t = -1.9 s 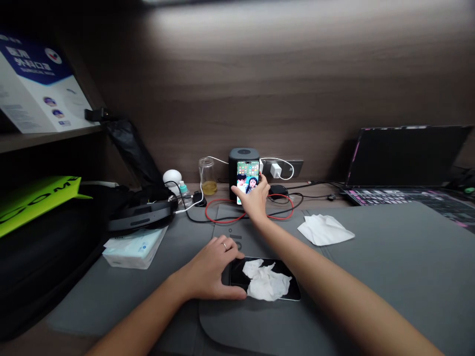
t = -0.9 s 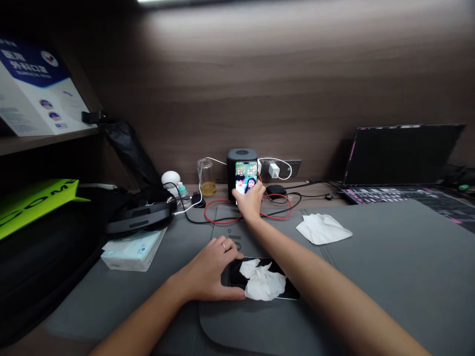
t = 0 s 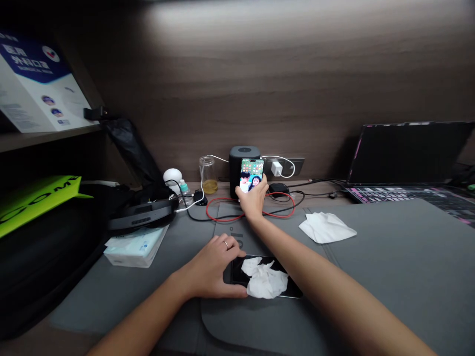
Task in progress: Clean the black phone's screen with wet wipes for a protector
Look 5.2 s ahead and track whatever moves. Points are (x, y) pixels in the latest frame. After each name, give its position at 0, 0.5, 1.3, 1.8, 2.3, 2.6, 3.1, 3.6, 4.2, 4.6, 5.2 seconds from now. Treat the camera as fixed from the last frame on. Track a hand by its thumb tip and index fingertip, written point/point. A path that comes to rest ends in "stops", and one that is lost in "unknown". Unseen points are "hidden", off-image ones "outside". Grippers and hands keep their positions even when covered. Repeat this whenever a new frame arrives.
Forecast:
blue smartphone with colorful wallpaper: (251, 178) (247, 179) (248, 179) (248, 181) (237, 189) (238, 201) (242, 204) stops
crumpled white wet wipe: (265, 279) (265, 279) (265, 279) (265, 279) (265, 279) (265, 279) (265, 279) (259, 282) (252, 282) (255, 275) (253, 285)
right hand: (239, 187)/(260, 174) (238, 188)/(255, 176) (234, 185)/(262, 173) (249, 189)/(253, 186) (252, 192)/(244, 189) (254, 202)/(246, 199) (268, 273)/(253, 262) (261, 303)/(246, 289) (259, 298)/(243, 288) (256, 292)/(240, 284) (257, 309)/(239, 290)

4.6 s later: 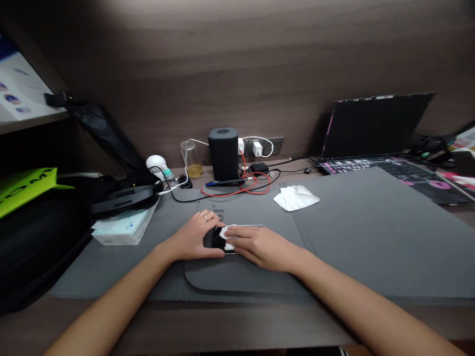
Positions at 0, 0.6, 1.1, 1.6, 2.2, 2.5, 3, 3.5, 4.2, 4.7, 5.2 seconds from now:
crumpled white wet wipe: (228, 237) (226, 244) (221, 243) (239, 236) (243, 237) (245, 235) (254, 240) (258, 249) (236, 242) (236, 244) (229, 253)
right hand: (232, 251)/(219, 248) (231, 263)/(218, 252) (231, 258)/(218, 250) (245, 245)/(230, 246) (249, 243)/(238, 247) (250, 239)/(246, 242) (259, 242)/(258, 248) (260, 250)/(260, 256) (243, 247)/(243, 252) (239, 258)/(234, 253) (232, 287)/(217, 253)

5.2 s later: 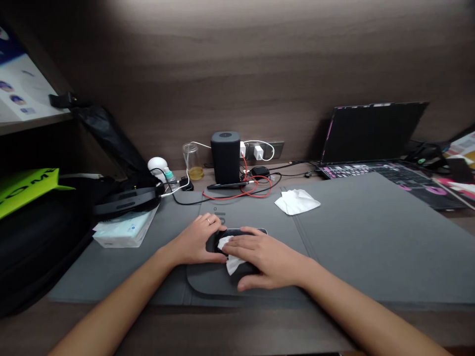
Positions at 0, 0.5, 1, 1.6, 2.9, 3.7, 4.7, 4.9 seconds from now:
crumpled white wet wipe: (231, 255) (226, 258) (225, 260) (253, 254) (233, 250) (238, 259) (263, 241) (261, 238)
right hand: (235, 290)/(219, 255) (232, 299)/(211, 253) (233, 294)/(213, 246) (255, 279)/(242, 253) (234, 285)/(220, 239) (238, 280)/(221, 248) (260, 234)/(259, 242) (257, 232)/(256, 238)

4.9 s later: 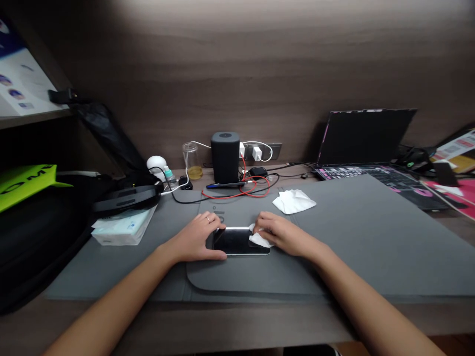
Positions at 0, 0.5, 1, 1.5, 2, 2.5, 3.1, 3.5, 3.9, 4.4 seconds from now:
crumpled white wet wipe: (260, 237) (240, 248) (221, 252) (236, 252) (257, 249) (263, 230) hidden hidden hidden hidden
right hand: (256, 232)/(254, 238) (240, 244)/(234, 242) (230, 259)/(211, 249) (240, 257)/(224, 247) (257, 247)/(247, 248) (268, 224)/(262, 229) (260, 258)/(252, 229) (258, 257)/(253, 232) (242, 261)/(254, 236) (240, 261)/(254, 237)

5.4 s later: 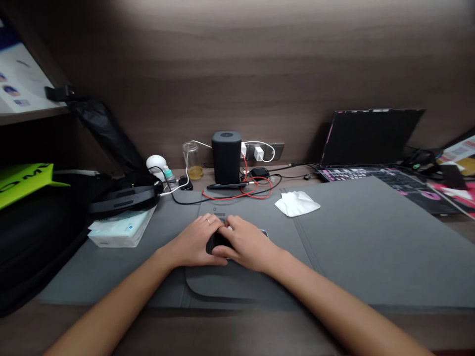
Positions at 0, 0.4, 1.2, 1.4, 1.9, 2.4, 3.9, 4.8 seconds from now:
clear glass screen protector: hidden hidden hidden hidden hidden (242, 243) (242, 224) (243, 224)
left hand: (229, 263)/(227, 235) (229, 264)/(226, 234) (228, 263)/(225, 234) (228, 263)/(225, 235) (228, 260)/(225, 235) (228, 259)/(228, 232) (215, 218)/(222, 222) (220, 224)/(220, 230)
right hand: (213, 251)/(219, 234) (212, 250)/(218, 235) (210, 251)/(218, 233) (211, 250)/(218, 232) (212, 252)/(219, 234) (260, 265)/(253, 230) (270, 213)/(260, 210) (248, 248)/(246, 250)

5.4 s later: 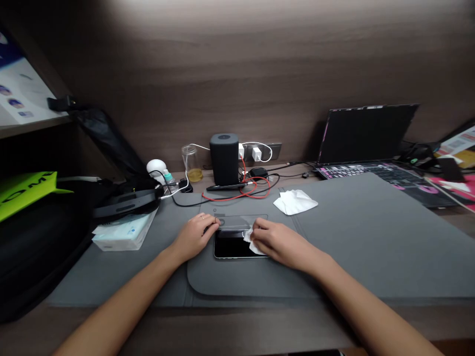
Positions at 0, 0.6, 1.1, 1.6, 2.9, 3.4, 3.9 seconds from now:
crumpled white wet wipe: (254, 243) (249, 239) (238, 247) (237, 243) (224, 248) (223, 245) (217, 252)
right hand: (255, 241)/(256, 247) (252, 244)/(251, 249) (245, 249)/(243, 253) (242, 249)/(237, 251) (233, 275)/(222, 252) (227, 284)/(219, 248) (224, 292)/(214, 252)

